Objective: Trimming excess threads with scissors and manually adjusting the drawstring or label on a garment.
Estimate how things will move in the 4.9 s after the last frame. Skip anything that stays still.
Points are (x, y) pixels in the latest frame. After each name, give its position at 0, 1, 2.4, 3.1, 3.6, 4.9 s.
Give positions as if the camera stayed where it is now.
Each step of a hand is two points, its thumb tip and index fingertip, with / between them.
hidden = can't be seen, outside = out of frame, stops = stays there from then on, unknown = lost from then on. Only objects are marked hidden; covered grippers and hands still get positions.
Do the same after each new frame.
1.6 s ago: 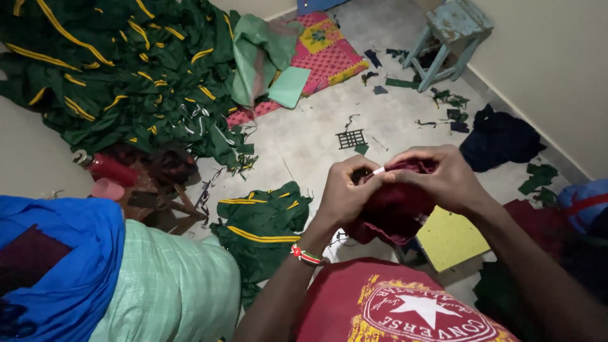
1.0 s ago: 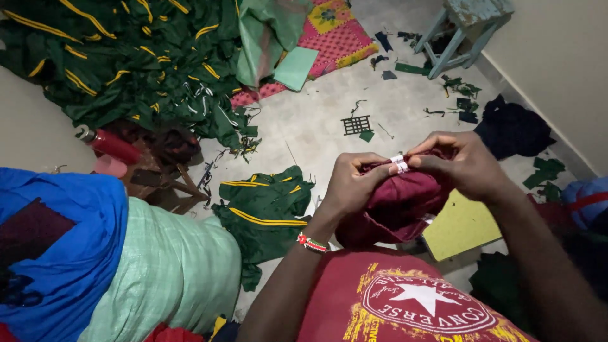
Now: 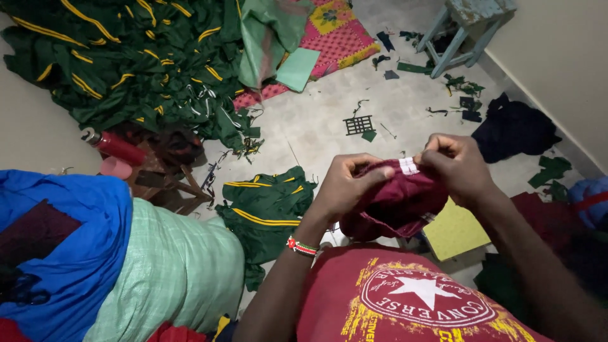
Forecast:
maroon shorts with white stripes: (397, 201) (392, 199) (410, 175) (391, 171) (400, 181) (407, 191)
left hand: (392, 177)/(391, 172) (389, 168)/(393, 163) (375, 149)/(376, 160) (355, 126)/(356, 156) (391, 136)/(393, 133) (391, 172)/(402, 147)
right hand: (419, 160)/(420, 167) (387, 172)/(385, 159) (474, 121)/(476, 125) (455, 184)/(462, 117) (417, 128)/(421, 114) (415, 149)/(422, 135)

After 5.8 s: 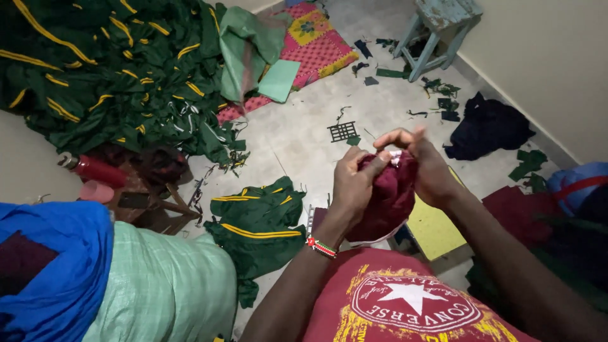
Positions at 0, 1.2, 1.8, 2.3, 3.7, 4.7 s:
maroon shorts with white stripes: (389, 198) (383, 197) (388, 196) (384, 203) (360, 205) (399, 211)
left hand: (391, 156)/(379, 170) (359, 159)/(364, 179) (368, 169)/(373, 146) (375, 163)/(378, 164) (351, 139)/(362, 145) (398, 183)/(391, 200)
right hand: (412, 121)/(372, 139) (415, 202)/(398, 113) (393, 155)/(397, 147) (399, 151)/(402, 152) (364, 155)/(357, 154) (420, 160)/(434, 139)

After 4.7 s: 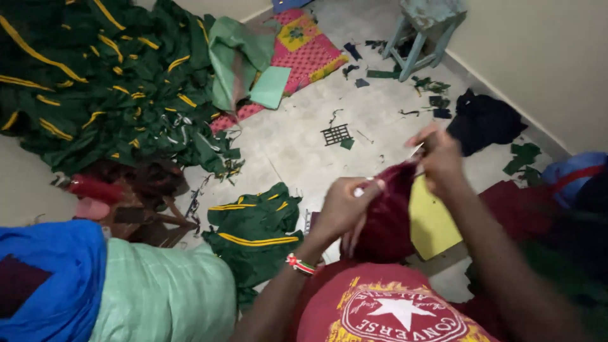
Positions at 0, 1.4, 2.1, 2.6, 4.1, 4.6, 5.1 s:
maroon shorts with white stripes: (388, 217) (256, 208) (356, 199) (378, 191) (314, 175) (311, 171) (372, 185)
left hand: (382, 190)/(377, 207) (173, 162)/(180, 172) (338, 194)/(338, 180) (341, 185)/(338, 172) (226, 136)/(228, 120) (266, 115)/(269, 104) (257, 168)/(259, 169)
right hand: (407, 163)/(420, 141) (544, 187)/(559, 181) (364, 184)/(385, 177) (405, 149)/(422, 149) (405, 178)/(417, 180) (383, 183)/(394, 169) (468, 146)/(464, 138)

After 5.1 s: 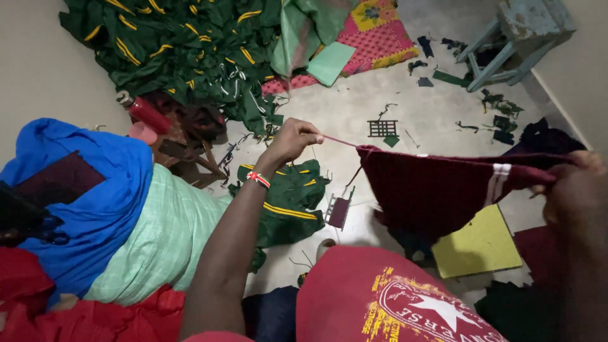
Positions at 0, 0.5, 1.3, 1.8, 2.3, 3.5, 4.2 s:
maroon shorts with white stripes: (432, 190) (454, 200) (414, 163) (338, 159) (335, 182) (326, 169) (301, 175)
left hand: (320, 140)/(320, 141) (302, 157)/(302, 155) (342, 135)/(347, 126) (281, 116)/(276, 93) (247, 125)/(250, 123) (262, 132)/(270, 116) (128, 170)/(130, 170)
right hand: (554, 179)/(552, 169) (576, 182)/(567, 165) (507, 144)/(521, 140) (421, 182)/(437, 174) (389, 167)/(411, 141) (361, 128)/(370, 117) (427, 147)/(431, 137)

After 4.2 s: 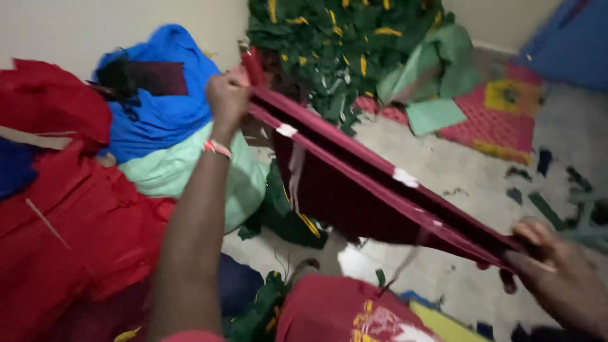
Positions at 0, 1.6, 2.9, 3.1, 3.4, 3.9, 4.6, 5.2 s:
maroon shorts with white stripes: (366, 190) (263, 189) (426, 235) (445, 241) (462, 241) (482, 269) (463, 306) (457, 307)
black-handled tailor scissors: (126, 99) (156, 55) (447, 196) (506, 241) (561, 282) (503, 294) (457, 303) (444, 310)
left hand: (244, 88)/(245, 88) (306, 191)/(299, 180) (447, 232)/(437, 212) (461, 264)/(436, 232) (421, 259)/(420, 243) (435, 287)/(435, 281) (411, 316)/(411, 321) (368, 329)/(372, 329)
right hand: (503, 256)/(515, 251) (135, 60)/(145, 58) (431, 234)/(440, 219) (477, 246)/(488, 233) (524, 259)/(524, 228) (549, 235)/(556, 234) (456, 301)/(465, 298) (465, 323)/(466, 313)

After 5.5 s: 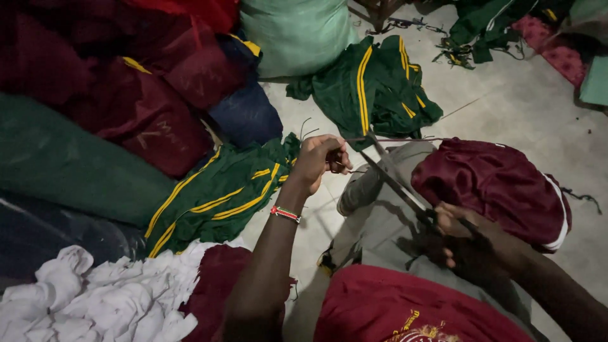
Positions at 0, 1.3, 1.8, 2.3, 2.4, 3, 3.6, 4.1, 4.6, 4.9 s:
maroon shorts with white stripes: (489, 188) (477, 197) (469, 209) (470, 205) (474, 202) (483, 210) (491, 208) (470, 201) (479, 209) (475, 214)
black-handled tailor scissors: (418, 207) (437, 286) stops
left hand: (339, 142)/(344, 149) (417, 133)/(411, 141) (421, 156)/(425, 156) (424, 145)/(424, 148) (412, 149)/(413, 156) (424, 145)/(432, 150) (426, 118)/(439, 125) (469, 158)/(468, 164) (489, 163)/(482, 167) (486, 153)/(492, 154)
right hand: (441, 218)/(434, 224) (478, 271)/(475, 271) (430, 142)/(459, 136) (426, 156)/(449, 153) (424, 149)/(456, 147) (457, 168)/(473, 180) (438, 202)/(439, 211) (512, 162)/(497, 166) (499, 168)/(502, 163) (489, 176)/(488, 172)

